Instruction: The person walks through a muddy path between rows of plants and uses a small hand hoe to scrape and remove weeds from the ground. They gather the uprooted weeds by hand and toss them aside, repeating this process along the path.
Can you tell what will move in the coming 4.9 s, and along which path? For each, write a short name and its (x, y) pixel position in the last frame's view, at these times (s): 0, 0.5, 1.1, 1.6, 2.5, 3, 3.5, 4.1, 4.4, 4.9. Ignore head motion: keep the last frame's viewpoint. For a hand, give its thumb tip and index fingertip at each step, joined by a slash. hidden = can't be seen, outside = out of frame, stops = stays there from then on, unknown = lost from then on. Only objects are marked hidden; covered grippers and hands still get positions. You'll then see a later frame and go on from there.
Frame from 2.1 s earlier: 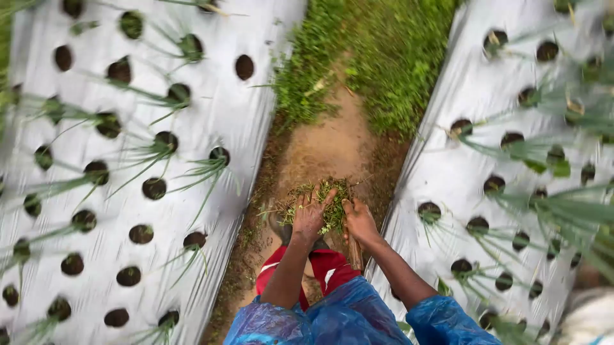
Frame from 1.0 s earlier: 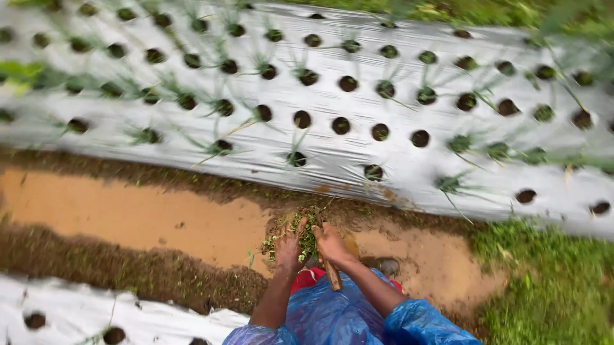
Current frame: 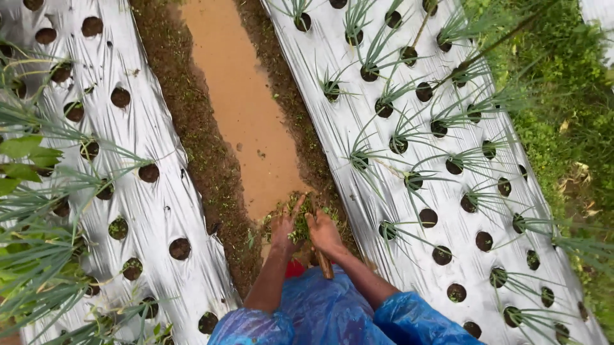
small hand hoe with wooden handle: (319, 238) (276, 159) (203, 52) outside outside outside outside outside (231, 32) (192, 77)
bundle of uprooted weeds: (299, 220) (260, 151) (197, 64) outside outside outside outside hidden hidden hidden
left hand: (300, 228)/(306, 199) (263, 162)/(258, 134) (217, 97)/(206, 64) outside outside outside outside outside outside outside
right hand: (309, 216)/(317, 215) (257, 146)/(266, 149) (187, 37)/(194, 49) outside outside outside outside outside (235, 20)/(239, 36) (205, 72)/(200, 84)

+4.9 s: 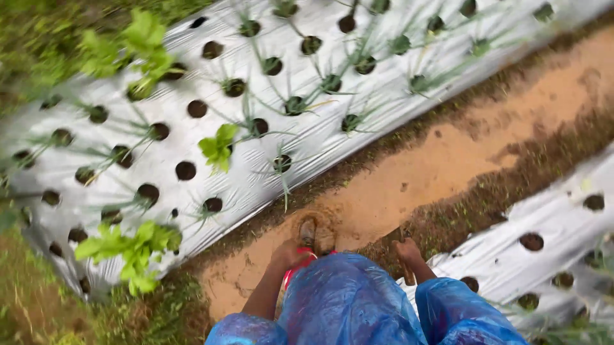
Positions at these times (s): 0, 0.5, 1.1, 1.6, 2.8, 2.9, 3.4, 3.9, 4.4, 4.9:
small hand hoe with wooden handle: (402, 249) (393, 252) (411, 273) (435, 244) (558, 172) (571, 168) (610, 138) outside outside outside
left hand: (310, 254)/(303, 249) (312, 264)/(309, 256) (363, 195)/(352, 194) (439, 180)/(434, 177) (557, 91)/(537, 91) (575, 86)/(555, 87) outside/(603, 79) outside outside outside
right hand: (397, 237)/(401, 242) (398, 239)/(397, 245) (428, 259)/(421, 262) (462, 226)/(457, 233) (594, 146)/(584, 159) (606, 144)/(602, 153) outside outside outside outside

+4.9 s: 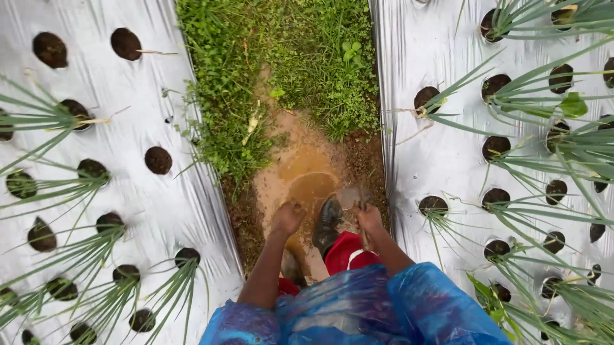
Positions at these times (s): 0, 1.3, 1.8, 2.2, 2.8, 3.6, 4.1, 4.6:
small hand hoe with wooden handle: (359, 208) (319, 172) (323, 171) (332, 161) (339, 165) (341, 155) (344, 169) (344, 169)
left hand: (304, 211)/(300, 208) (324, 141)/(323, 143) (337, 135)/(337, 140) (360, 137)/(358, 145) (370, 119)/(353, 133) (350, 122)/(343, 130) (341, 143)/(337, 142) (335, 135)/(329, 132)
right hand: (354, 208)/(354, 213) (346, 127)/(334, 138) (319, 176)/(321, 179) (329, 171)/(328, 176) (335, 174)/(335, 178) (335, 172)/(338, 179) (361, 117)/(367, 112) (368, 114)/(372, 114)

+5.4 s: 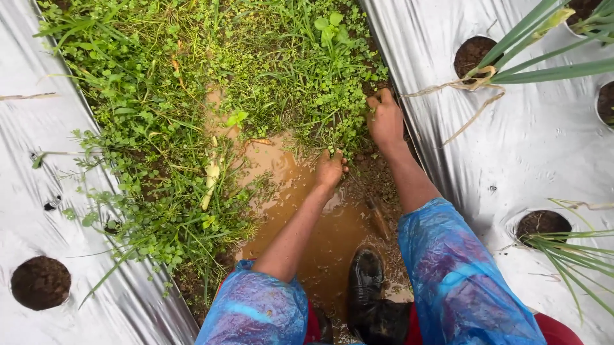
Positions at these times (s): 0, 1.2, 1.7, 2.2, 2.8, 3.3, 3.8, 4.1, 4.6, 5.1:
small tuft of leafy weeds: (374, 103) (378, 112) (370, 107) (366, 116) (364, 132) (360, 139) (399, 124) (363, 133) hidden hidden
left hand: (339, 152)/(327, 152) (343, 151)/(330, 151) (340, 151)/(327, 151) (340, 151)/(327, 150) (329, 149)/(318, 150) (332, 146)/(320, 147) (331, 142)/(334, 145) (310, 139)/(322, 145) (296, 134)/(303, 133) (300, 133)/(314, 136)
right hand: (364, 114)/(367, 105) (376, 124)/(383, 123) (367, 123)/(365, 103) (368, 122)/(364, 117) (363, 142)/(365, 129) (369, 143)/(359, 141) (387, 123)/(404, 119) (374, 150)/(372, 138) (303, 226)/(308, 218) (292, 229)/(301, 227)

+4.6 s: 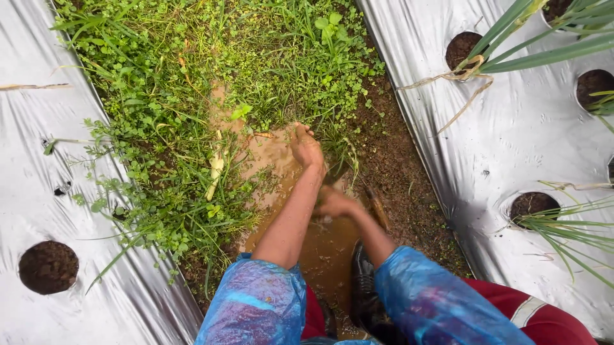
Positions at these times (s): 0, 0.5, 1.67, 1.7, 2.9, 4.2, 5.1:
small tuft of leafy weeds: hidden hidden hidden hidden hidden (345, 139) (334, 125)
left hand: (299, 126)/(305, 126) (303, 125)/(316, 128) (314, 121)/(319, 124) (314, 121)/(316, 123) (313, 122)/(326, 127) (320, 124)/(336, 126) (343, 133)/(334, 130)
right hand: (306, 217)/(310, 210) (294, 223)/(303, 221) (294, 232)/(296, 222) (292, 241)/(291, 228) (294, 240)/(296, 225) (356, 130)/(359, 130) (352, 146)/(349, 107)

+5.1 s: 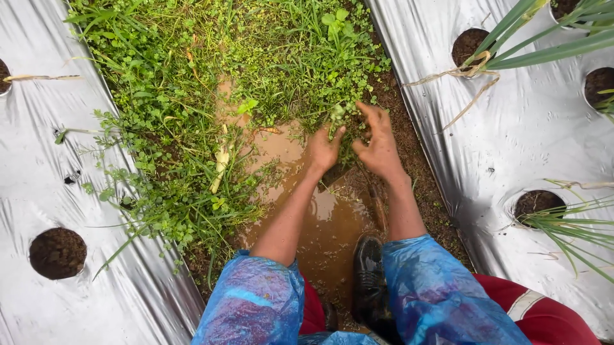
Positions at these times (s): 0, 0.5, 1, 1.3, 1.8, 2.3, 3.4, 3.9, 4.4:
small hand hoe with wooden handle: (369, 187) (369, 187) (361, 178) (379, 190) (376, 193) (411, 171) (376, 159) (394, 144) (383, 147)
small tuft of leafy weeds: (340, 120) (335, 139) hidden hidden hidden hidden hidden hidden hidden
left hand: (348, 128)/(339, 125) (347, 124)/(334, 123) (298, 110)/(303, 118) (296, 107)/(291, 117) (347, 145)/(324, 140) (359, 149)/(339, 159) (335, 154)/(329, 155) (332, 158)/(330, 164) (335, 162)/(326, 167)
right hand: (357, 140)/(355, 101) (338, 166)/(341, 128) (343, 178)/(355, 178) (366, 175)/(383, 175) (366, 205)/(384, 204) (402, 171)/(390, 181) (368, 159)/(360, 171) (385, 143)/(377, 154) (375, 147)/(373, 158)

